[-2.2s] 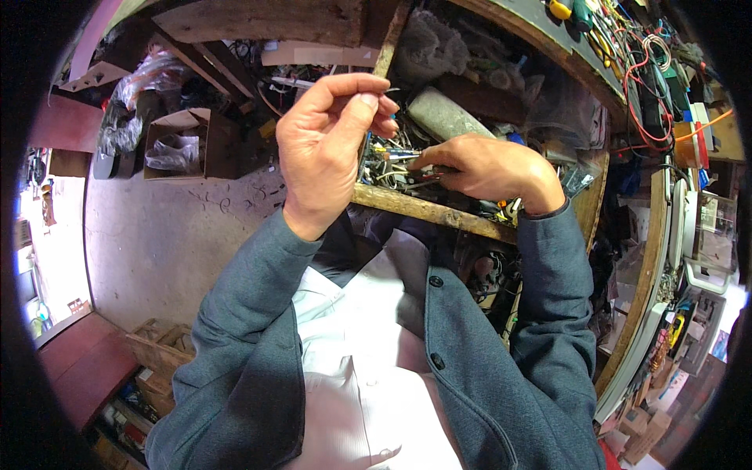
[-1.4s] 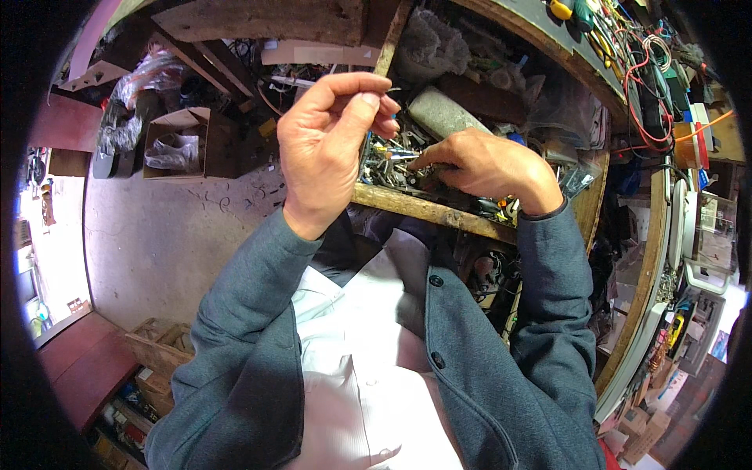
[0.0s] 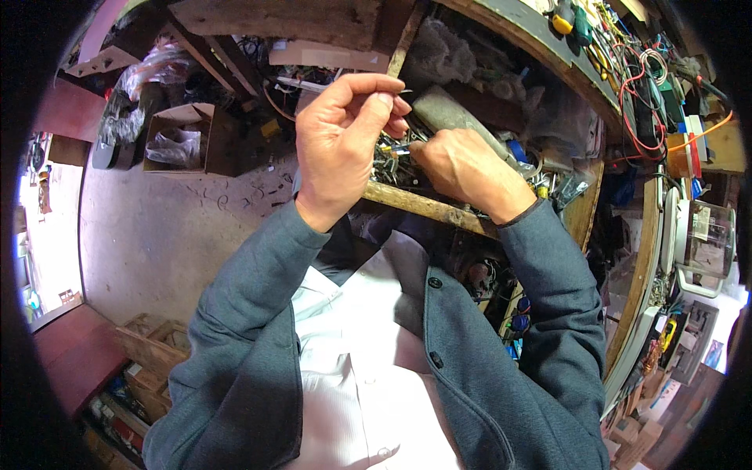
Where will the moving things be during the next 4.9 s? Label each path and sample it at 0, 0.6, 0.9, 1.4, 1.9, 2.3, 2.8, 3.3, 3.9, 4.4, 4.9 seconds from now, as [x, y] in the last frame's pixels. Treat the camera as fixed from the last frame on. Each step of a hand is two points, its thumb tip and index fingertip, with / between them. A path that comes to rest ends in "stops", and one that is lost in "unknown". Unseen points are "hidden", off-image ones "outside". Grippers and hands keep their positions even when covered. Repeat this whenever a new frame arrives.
thin metal pin: [405, 92] [406, 91] [404, 91] [408, 93] [420, 109] [437, 155] [438, 136] [429, 132] [428, 116] [429, 118] [429, 122]
small brass tube: hidden [437, 132] [435, 133] [432, 135] [430, 137] [451, 121] [463, 102] [463, 108] [450, 111] [442, 124] [436, 126]
left hand: [385, 95]/[397, 85] [384, 95]/[396, 84] [382, 95]/[394, 84] [389, 97]/[401, 85] [403, 108]/[415, 101] [414, 143]/[411, 145] [440, 155]/[417, 143] [421, 134]/[414, 136] [415, 123]/[415, 115] [416, 128]/[415, 117] [420, 129]/[418, 116]
right hand: [429, 163]/[432, 162] [427, 153]/[424, 146] [417, 153]/[420, 146] [426, 167]/[431, 167] [432, 159]/[436, 141] [436, 146]/[435, 140] [439, 115]/[438, 116] [436, 125]/[436, 123] [454, 118]/[431, 117] [450, 125]/[430, 130] [439, 130]/[432, 127]

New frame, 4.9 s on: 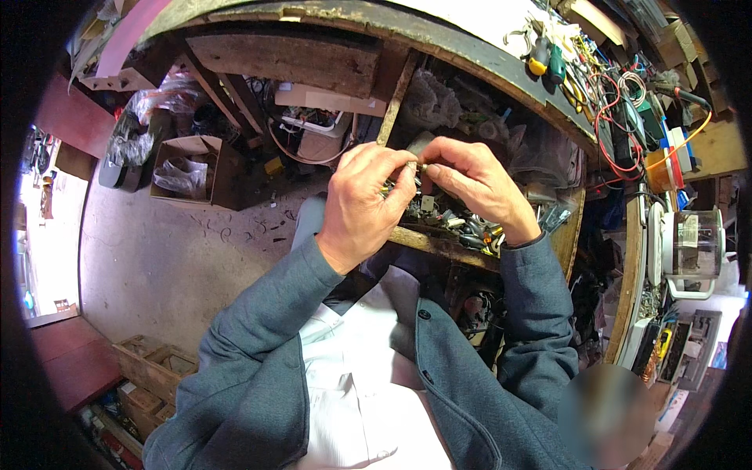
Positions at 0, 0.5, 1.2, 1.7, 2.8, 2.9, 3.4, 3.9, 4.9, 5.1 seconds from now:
small brass tube: [427, 168] [416, 163] [400, 167] [398, 164] [415, 163] [415, 163] [413, 160] [397, 164] [396, 170] [396, 154]
left hand: [412, 171]/[410, 160] [421, 175]/[410, 161] [414, 175]/[409, 165] [409, 170]/[406, 163] [393, 156]/[399, 154] [393, 157]/[399, 155] [390, 153]/[396, 150] [410, 173]/[406, 160] [406, 178]/[403, 171] [405, 168]/[405, 163]
right hand: [429, 172]/[423, 169] [420, 183]/[423, 166] [420, 180]/[426, 174] [416, 180]/[419, 169] [423, 170]/[422, 175] [424, 171]/[423, 175] [423, 168]/[418, 173] [415, 179]/[420, 170] [417, 183]/[414, 185] [417, 171]/[411, 180]

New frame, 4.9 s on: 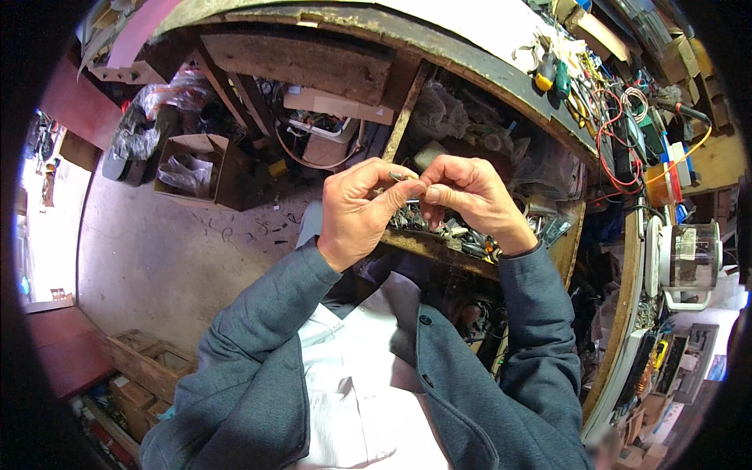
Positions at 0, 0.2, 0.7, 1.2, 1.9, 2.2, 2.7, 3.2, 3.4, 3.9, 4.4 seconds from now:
small brass tube: [404, 177] [405, 162] [413, 165] [405, 174] [409, 182] [413, 186] [427, 174] [411, 170] [406, 179] [387, 184] [385, 182]
left hand: [414, 185]/[411, 178] [413, 176]/[413, 171] [409, 166]/[414, 161] [395, 153]/[403, 154] [382, 145]/[390, 147] [387, 152]/[396, 154] [418, 190]/[421, 171] [410, 187]/[408, 180] [400, 183]/[399, 179] [378, 178]/[378, 176] [373, 171]/[372, 172]
right hand: [425, 191]/[421, 193] [425, 179]/[418, 187] [413, 197]/[416, 194] [408, 202]/[417, 198] [414, 212]/[418, 210] [414, 206]/[417, 199] [426, 196]/[425, 186] [409, 207]/[414, 195] [404, 206]/[410, 193] [396, 202]/[401, 193] [392, 198]/[406, 187]

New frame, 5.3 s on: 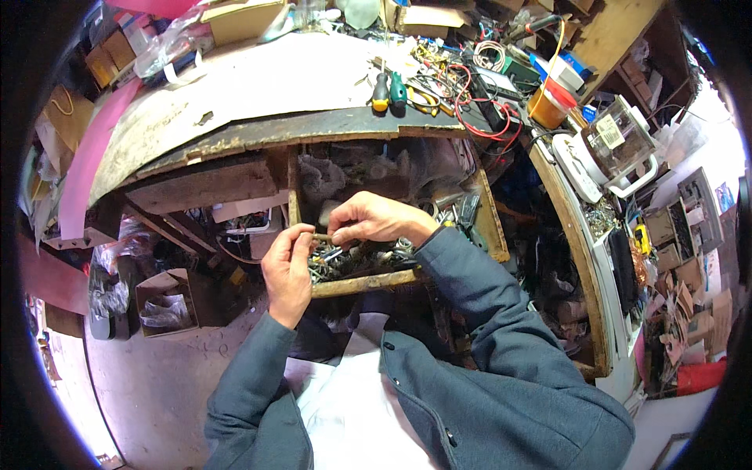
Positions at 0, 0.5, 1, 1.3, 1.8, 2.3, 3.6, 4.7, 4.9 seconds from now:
small brass tube: [322, 237] [333, 243] [326, 244] [325, 245] [319, 237] [311, 228] [315, 209] [331, 219] [331, 219]
left hand: [306, 234]/[311, 229] [321, 238]/[320, 238] [316, 240]/[317, 237] [312, 239]/[312, 238] [308, 242]/[309, 238] [285, 253]/[281, 235] [313, 216]/[309, 207] [325, 229]/[327, 232] [324, 227]/[329, 233]
right hand: [336, 243]/[336, 239] [341, 251]/[344, 251] [336, 253]/[340, 261] [332, 259]/[335, 253] [326, 255]/[328, 255] [325, 244]/[327, 244] [326, 227]/[325, 222] [326, 204]/[344, 223] [327, 203]/[349, 224]

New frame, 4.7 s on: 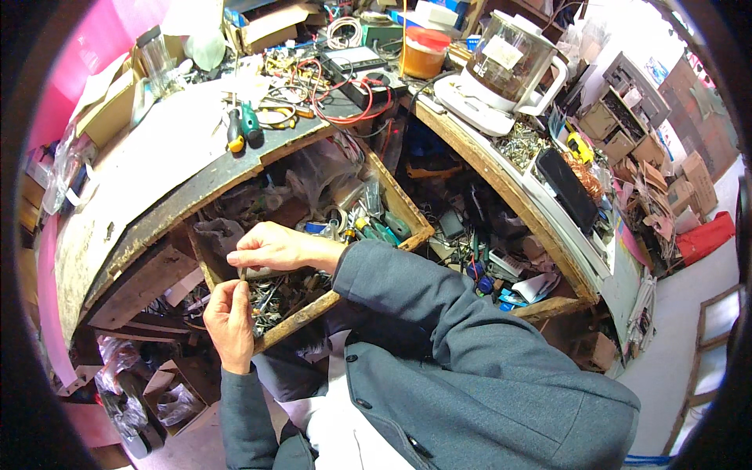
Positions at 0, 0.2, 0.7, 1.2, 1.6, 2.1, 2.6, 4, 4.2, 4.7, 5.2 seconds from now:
left hand: [242, 285]/[247, 285] [241, 283]/[249, 285] [242, 285]/[245, 285] [242, 286]/[241, 280] [250, 287]/[248, 285] [241, 283]/[250, 293] [248, 283]/[244, 290] [252, 282]/[259, 273] [252, 282]/[258, 272] [257, 282]/[260, 272] [258, 285]/[256, 271]
right hand: [231, 261]/[258, 270] [232, 261]/[262, 268] [237, 265]/[253, 269] [235, 253]/[247, 255] [240, 257]/[240, 255] [246, 266]/[243, 262] [242, 264]/[250, 260] [246, 263]/[238, 267] [247, 263]/[239, 266] [257, 271]/[250, 263] [252, 271]/[244, 270]

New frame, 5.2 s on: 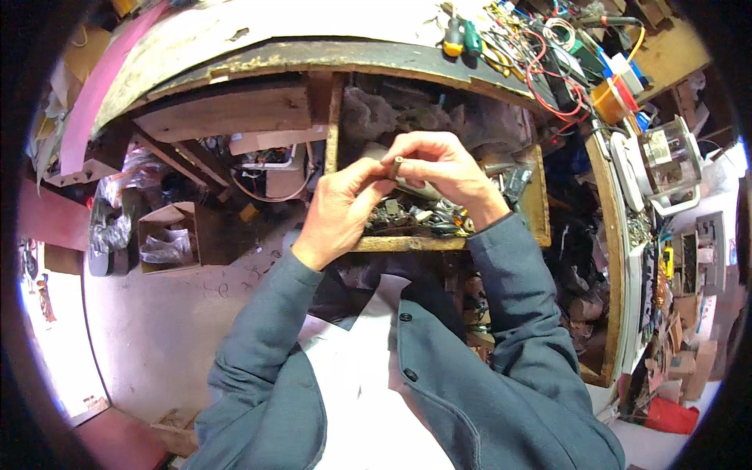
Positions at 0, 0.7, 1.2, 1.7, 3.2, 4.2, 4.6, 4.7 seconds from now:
small brass tube: [395, 167] [392, 162] [390, 160] [393, 151] [395, 159] [374, 155] [374, 153] [381, 152]
left hand: [388, 185]/[394, 171] [386, 182]/[383, 179] [380, 178]/[376, 171] [379, 176]/[377, 164] [388, 173]/[391, 173] [364, 161]/[370, 152] [361, 157]/[367, 150] [358, 158]/[365, 152]
right hand: [399, 169]/[387, 161] [401, 159]/[398, 149] [398, 161]/[392, 154] [414, 134]/[410, 134] [402, 148]/[401, 148] [393, 151]/[405, 175] [389, 151]/[392, 167] [386, 151]/[386, 161]

